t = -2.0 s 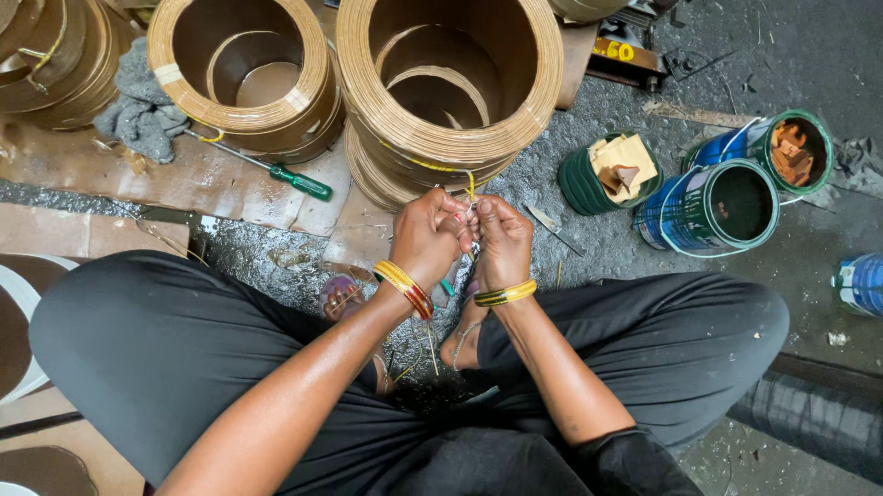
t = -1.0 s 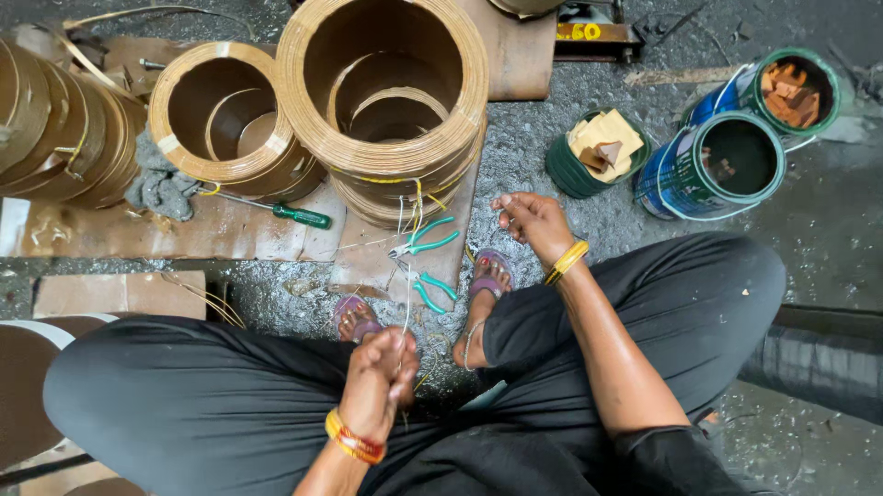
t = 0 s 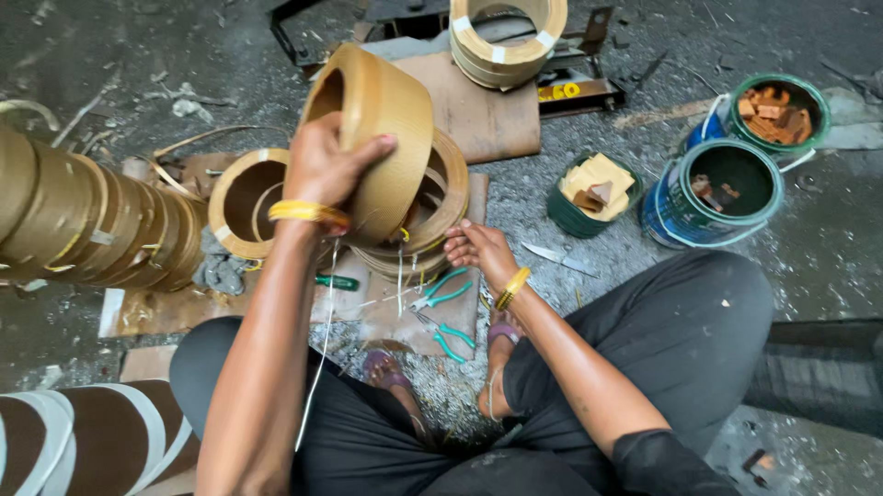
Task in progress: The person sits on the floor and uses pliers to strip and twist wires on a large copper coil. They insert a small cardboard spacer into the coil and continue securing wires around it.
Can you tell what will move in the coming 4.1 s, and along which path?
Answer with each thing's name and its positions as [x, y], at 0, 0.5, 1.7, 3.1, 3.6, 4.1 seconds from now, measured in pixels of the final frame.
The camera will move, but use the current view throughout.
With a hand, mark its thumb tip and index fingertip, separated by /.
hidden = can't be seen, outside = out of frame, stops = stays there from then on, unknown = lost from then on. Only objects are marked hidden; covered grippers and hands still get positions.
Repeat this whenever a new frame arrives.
paper-wrapped wire coil: [370, 145] [395, 172] [373, 172] [392, 168] stops
left hand: [384, 156]/[367, 147] [265, 243]/[311, 209] [336, 255]/[338, 255] [374, 251]/[383, 257] [367, 269]/[378, 258] [383, 256]/[391, 258]
right hand: [468, 224]/[450, 236] [461, 165]/[438, 159] [377, 235]/[369, 214] [523, 262]/[536, 250] [539, 257]/[540, 257] [539, 259]/[540, 258]

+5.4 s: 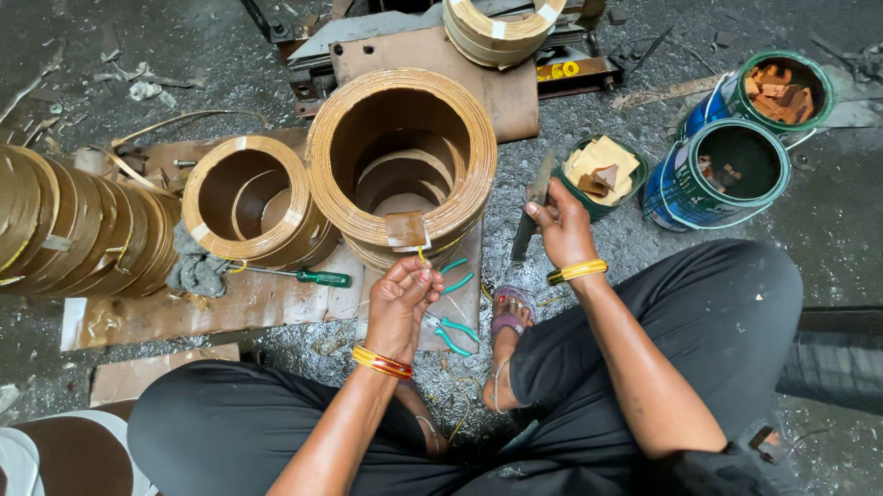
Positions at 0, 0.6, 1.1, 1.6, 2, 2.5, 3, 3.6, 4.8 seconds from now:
paper-wrapped wire coil with white tape: [247, 198] [247, 198] [247, 198] [228, 197] [239, 203] [262, 251] [229, 162] [453, 86] [390, 126]
flat metal knife blade: [534, 204] [538, 196] [541, 204] [525, 211] [532, 236] [536, 225] [532, 230] [503, 233] [503, 233]
left hand: [429, 272]/[430, 266] [415, 269]/[426, 267] [340, 276]/[335, 268] [276, 236]/[267, 227] [297, 239]/[275, 225] [238, 207]/[232, 211] [192, 156]/[191, 150] [331, 111]/[361, 85] [409, 242]/[402, 221]
right hand: [528, 208]/[531, 193] [534, 203]/[539, 185] [540, 210]/[544, 195] [528, 233]/[538, 222] [524, 232]/[531, 227] [539, 229]/[543, 223] [544, 240]/[545, 237] [617, 171]/[563, 156] [466, 93]/[474, 29]

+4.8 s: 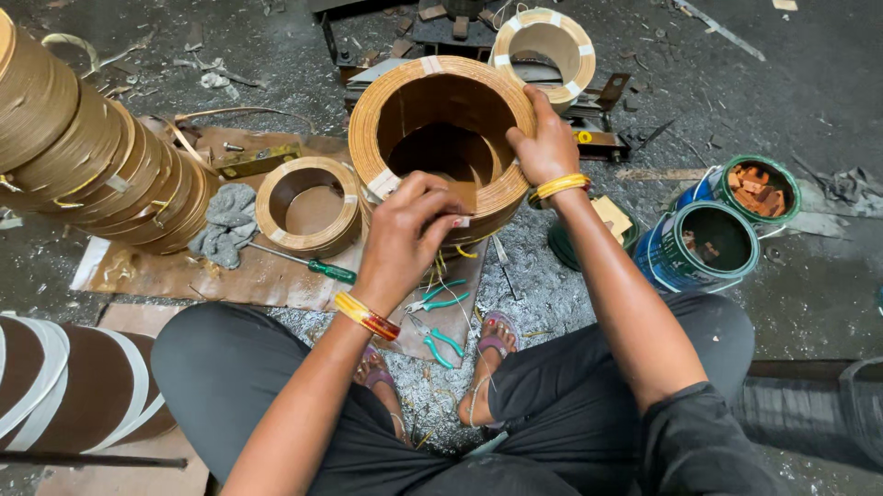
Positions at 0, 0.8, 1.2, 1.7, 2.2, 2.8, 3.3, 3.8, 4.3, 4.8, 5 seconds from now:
flat metal knife blade: [505, 267] [505, 267] [505, 267] [505, 267] [504, 255] [549, 238] [462, 264] [462, 261] [447, 260] [455, 255] [460, 271]
left hand: [450, 228]/[450, 208] [450, 253]/[455, 262] [449, 237]/[460, 242] [460, 260]/[465, 258] [454, 258]/[459, 257] [449, 257]/[458, 258] [452, 264]/[457, 267] [452, 268]/[456, 271] [443, 264]/[455, 272] [446, 263]/[455, 273] [445, 269]/[453, 279]
right hand: [511, 131]/[527, 84] [544, 228]/[541, 216] [500, 258]/[498, 249] [462, 298]/[464, 291] [509, 266]/[517, 265] [543, 232]/[537, 243] [475, 268]/[483, 269] [479, 263]/[489, 263] [477, 266]/[482, 265] stops

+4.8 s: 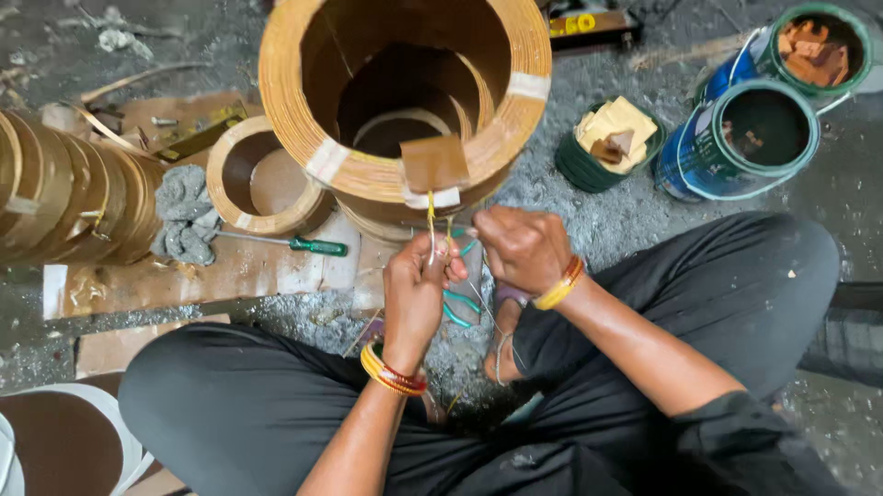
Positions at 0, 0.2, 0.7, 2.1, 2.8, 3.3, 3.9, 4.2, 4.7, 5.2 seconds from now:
flat metal knife blade: [453, 226] [464, 244] [470, 231] [479, 237] [475, 249] [486, 238] [481, 254] [494, 230] [489, 235] [511, 246]
left hand: [443, 241]/[456, 251] [442, 247]/[456, 257] [445, 250]/[458, 260] [447, 253]/[458, 266] [457, 251]/[457, 243] [464, 246]/[463, 246] [451, 267]/[452, 268] [443, 246]/[444, 245] [455, 244]/[458, 244] [451, 256]/[458, 247]
right hand: [482, 240]/[485, 237] [481, 239]/[486, 236] [482, 242]/[486, 238] [490, 247]/[497, 244] [503, 247]/[507, 246] [509, 233]/[516, 235] [499, 254]/[504, 255] [512, 237]/[525, 239] [506, 239]/[514, 242] [522, 247]/[534, 249]

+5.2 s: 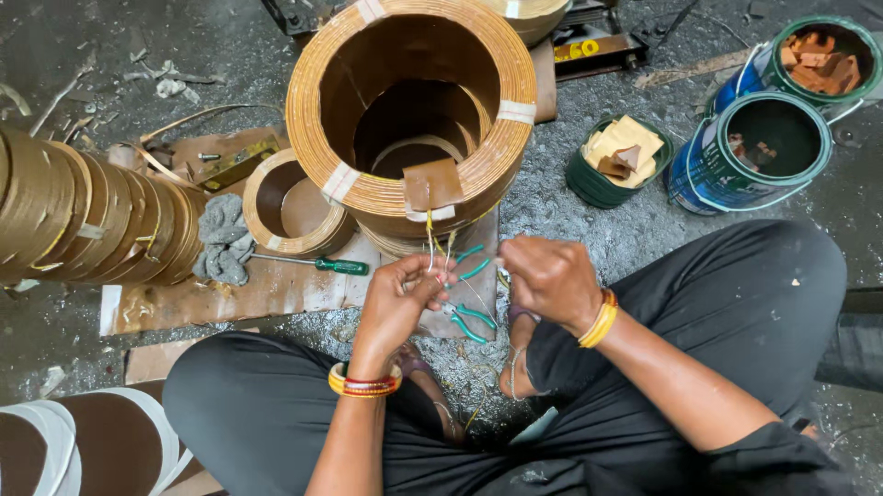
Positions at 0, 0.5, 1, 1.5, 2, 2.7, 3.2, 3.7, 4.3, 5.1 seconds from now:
flat metal knife blade: [483, 255] [435, 288] [521, 253] [569, 233] [525, 218] [523, 237] stops
teal-handled long-nose pliers: [462, 318] [462, 318] [462, 318] [462, 318] [462, 318] [450, 319] [414, 395] [346, 407] [344, 454] [445, 333]
thin brown wire piece: hidden hidden hidden [276, 363] [294, 377] [337, 411] [327, 427] [351, 452] [277, 454] [391, 495]
left hand: [441, 272]/[448, 264] [356, 301]/[350, 285] outside [302, 378]/[303, 386] [229, 427]/[229, 419] [314, 489]/[312, 469] [324, 476]/[320, 454] [347, 483]/[347, 462] outside/[276, 468] [412, 364]/[428, 324]
right hand: [502, 261]/[512, 262] [480, 269]/[485, 271] [578, 214]/[575, 216] [575, 193]/[565, 206] [530, 227]/[532, 224] [456, 335]/[457, 305] [429, 392]/[415, 386] [384, 376]/[367, 354] [400, 409]/[381, 394] [464, 329]/[462, 313]

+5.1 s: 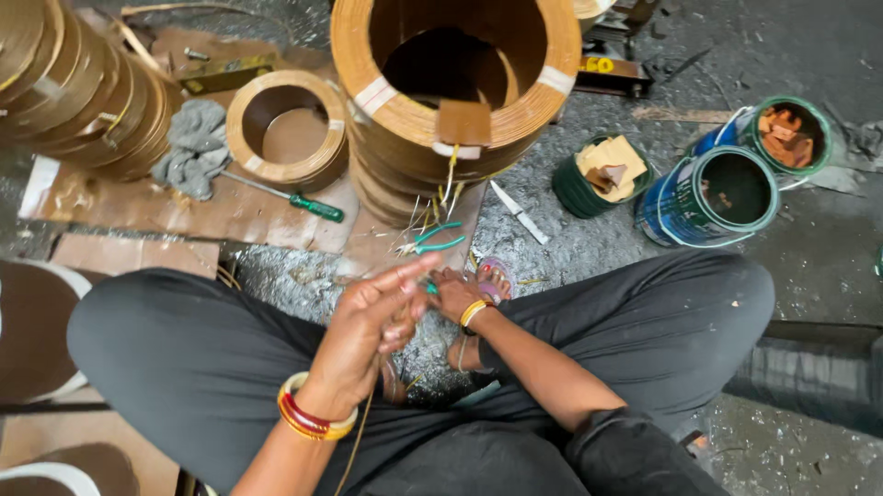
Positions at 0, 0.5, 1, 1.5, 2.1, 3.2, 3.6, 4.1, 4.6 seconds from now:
flat metal knife blade: [519, 212] [529, 201] [554, 258] hidden hidden [615, 197] [599, 218] [579, 244] [579, 244]
teal-handled long-nose pliers: [430, 287] [468, 272] stops
thin brown wire piece: [367, 406] [418, 386] [464, 367] [468, 381] [472, 387] [414, 350] [388, 338] [371, 350] [377, 354]
left hand: [417, 288]/[438, 258] [444, 295]/[467, 267] [492, 278]/[512, 247] [499, 302]/[508, 257] [495, 312]/[504, 270] [461, 260]/[474, 239] [479, 209]/[480, 205] stops
right hand: [440, 294]/[442, 279] [543, 216]/[545, 209] [575, 248]/[571, 246] [560, 285]/[567, 284] [576, 290]/[577, 285] [604, 234]/[620, 225] [496, 212]/[481, 215] [500, 210]/[487, 225] [503, 215]/[506, 205]

